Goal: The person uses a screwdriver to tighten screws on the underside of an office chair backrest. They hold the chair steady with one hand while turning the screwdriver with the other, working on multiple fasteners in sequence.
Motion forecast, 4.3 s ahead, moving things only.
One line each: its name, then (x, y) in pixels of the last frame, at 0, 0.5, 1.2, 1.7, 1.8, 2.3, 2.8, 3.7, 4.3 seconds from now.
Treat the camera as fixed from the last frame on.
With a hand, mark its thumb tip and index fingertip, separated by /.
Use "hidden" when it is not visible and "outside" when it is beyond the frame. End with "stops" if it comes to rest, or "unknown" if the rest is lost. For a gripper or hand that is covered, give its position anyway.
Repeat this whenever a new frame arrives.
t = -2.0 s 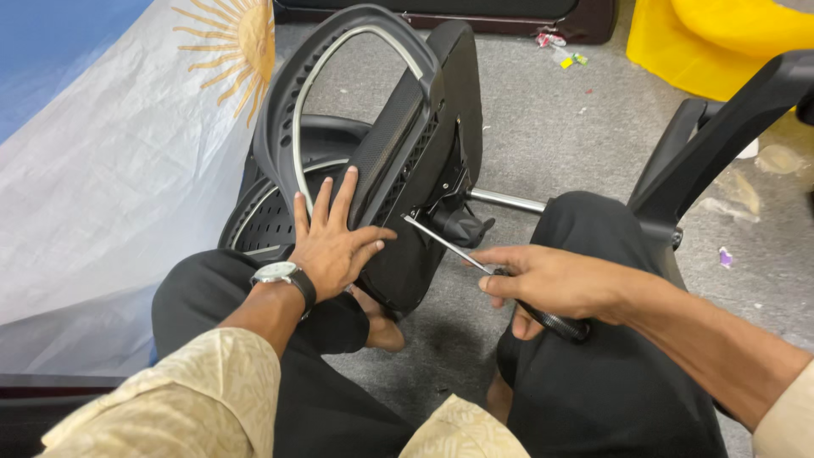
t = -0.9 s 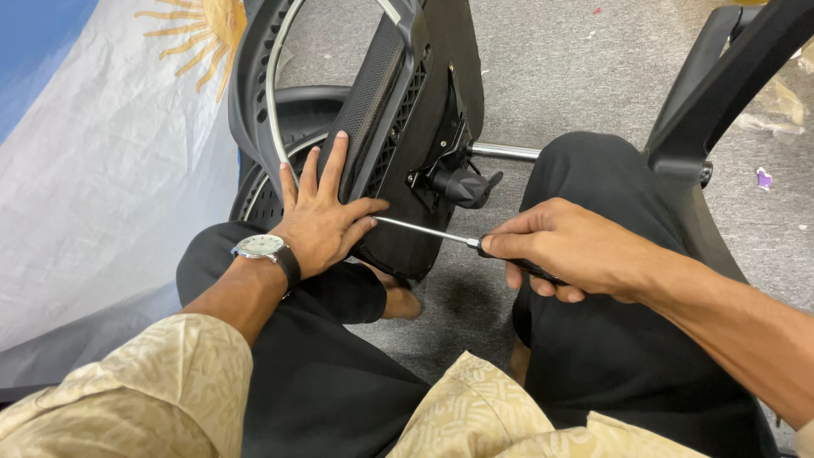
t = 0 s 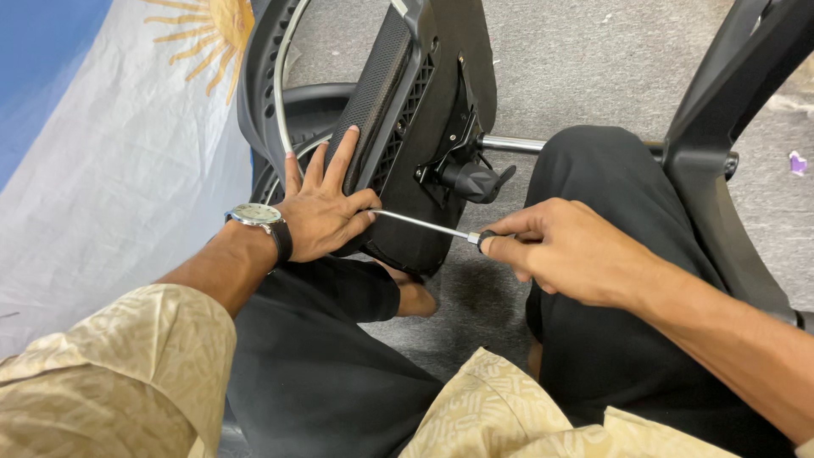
black-handled screwdriver: (483, 240) (483, 236) (484, 238) (468, 237) (462, 240) (475, 244) (476, 242) (459, 235) (447, 225)
left hand: (372, 218)/(376, 209) (365, 209)/(373, 194) (362, 204)/(369, 193) (363, 205)/(370, 192) (363, 206)/(371, 193) (359, 203)/(368, 193) (361, 202)/(368, 190) (355, 193)/(362, 186) (348, 193)/(358, 185)
right hand: (485, 247)/(484, 241) (480, 244)/(480, 222) (494, 257)/(488, 231) (475, 256)/(467, 227) (470, 259)/(465, 240) (478, 261)/(474, 232) (477, 260)/(475, 234) (468, 222)/(460, 246) (446, 227)/(448, 220)

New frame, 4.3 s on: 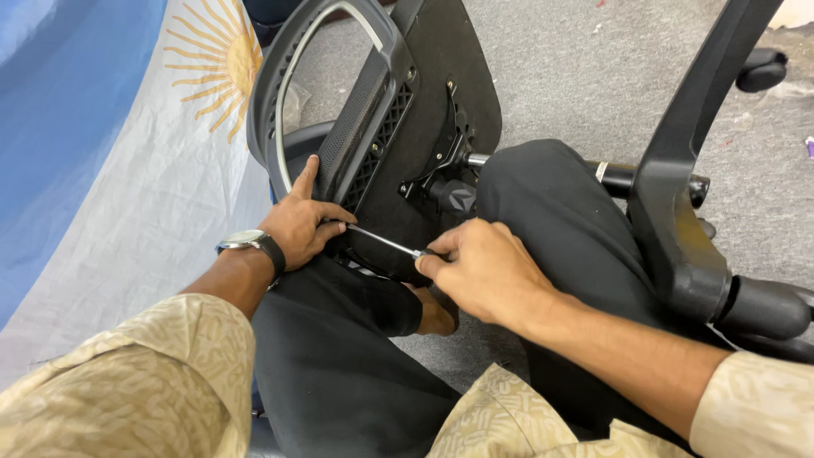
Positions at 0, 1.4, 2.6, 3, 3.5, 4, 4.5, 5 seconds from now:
black-handled screwdriver: (424, 256) (428, 262) (430, 251) (451, 261) (452, 261) (456, 275) (439, 246) (435, 246)
left hand: (342, 228)/(351, 219) (350, 228)/(359, 221) (354, 230)/(365, 220) (362, 227)/(372, 217) (357, 237)/(387, 214) (371, 232)/(381, 221) (373, 231)/(379, 218) (377, 223)/(380, 209)
right hand: (420, 259)/(427, 250) (452, 253)/(436, 291) (452, 264)/(457, 247) (477, 262)/(483, 272) (472, 256)/(470, 289) (477, 254)/(466, 291) (457, 265)/(463, 240) (451, 248)/(454, 264)

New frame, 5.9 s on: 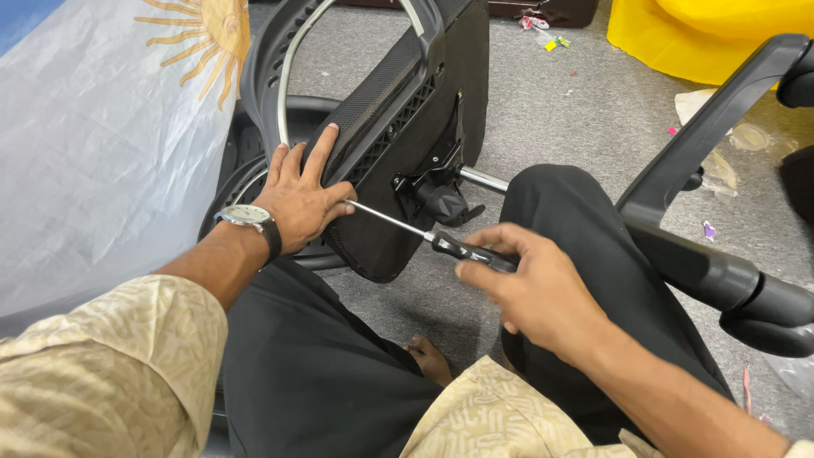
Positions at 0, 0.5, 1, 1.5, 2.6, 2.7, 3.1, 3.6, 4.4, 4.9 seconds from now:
right hand: (463, 269)/(472, 258) (456, 273)/(470, 262) (463, 259)/(470, 261) (457, 272)/(460, 242) (468, 257)/(451, 283) (471, 258)/(452, 285) (467, 257)/(446, 282) (450, 262)/(449, 286) (441, 261)/(449, 249) (449, 265)/(455, 241)

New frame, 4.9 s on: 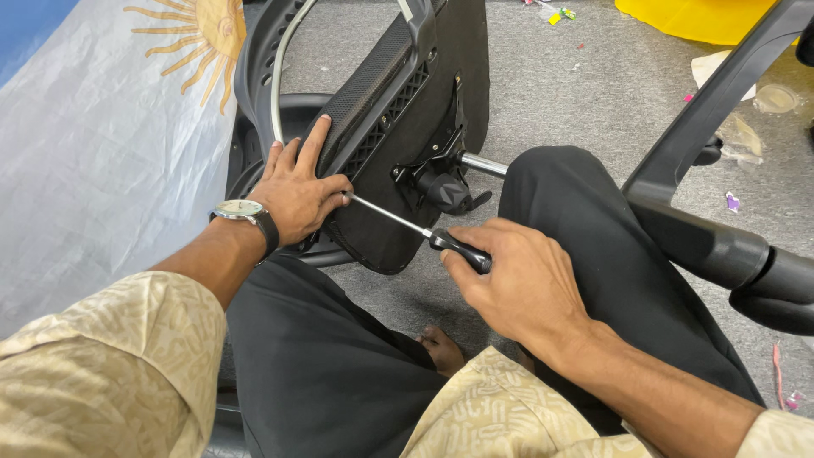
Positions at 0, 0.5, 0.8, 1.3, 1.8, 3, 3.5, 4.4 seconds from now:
right hand: (451, 260)/(456, 236) (468, 246)/(459, 277) (471, 256)/(482, 243) (464, 252)/(466, 246) (450, 242)/(456, 234) (453, 257)/(451, 232) (463, 237)/(449, 271) (441, 267)/(436, 276)

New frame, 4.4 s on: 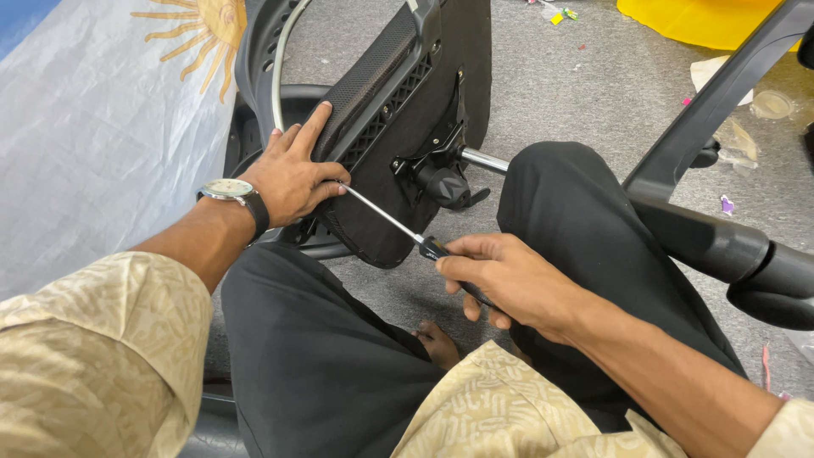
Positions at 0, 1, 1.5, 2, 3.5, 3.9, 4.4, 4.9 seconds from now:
right hand: (439, 265)/(433, 274) (439, 252)/(444, 230) (467, 235)/(435, 262) (451, 268)/(452, 229) (467, 251)/(434, 267) (473, 250)/(443, 267) (467, 244)/(439, 263) (455, 248)/(421, 263)

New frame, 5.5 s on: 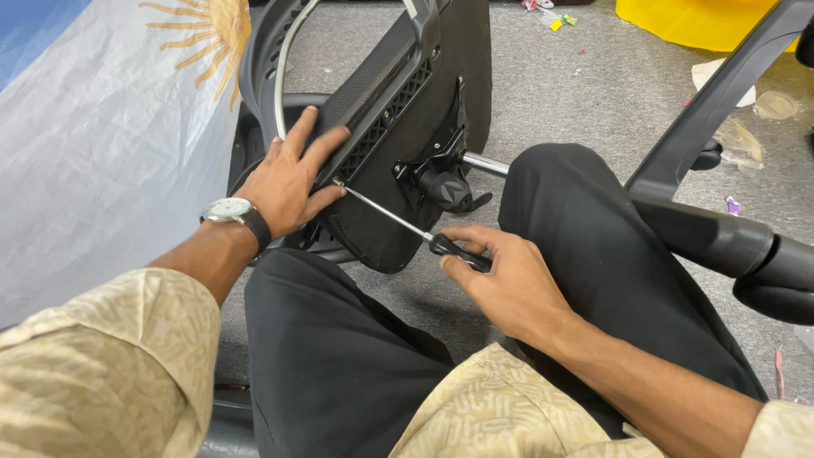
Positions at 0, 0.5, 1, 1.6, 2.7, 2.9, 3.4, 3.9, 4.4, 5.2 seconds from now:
left hand: (339, 196)/(341, 134) (339, 196)/(325, 123) (334, 194)/(333, 128) (336, 194)/(303, 124) (391, 210)/(400, 213) (385, 211)/(398, 210) (382, 204)/(386, 208) (381, 207)/(385, 209) (378, 206)/(382, 207) (374, 201)/(378, 207)
right hand: (446, 263)/(443, 230) (448, 265)/(445, 236) (433, 254)/(440, 251) (440, 245)/(442, 268) (473, 248)/(456, 277) (447, 266)/(434, 276) (437, 274)/(445, 244) (450, 272)/(444, 274) (473, 251)/(455, 293) (454, 259)/(444, 265)

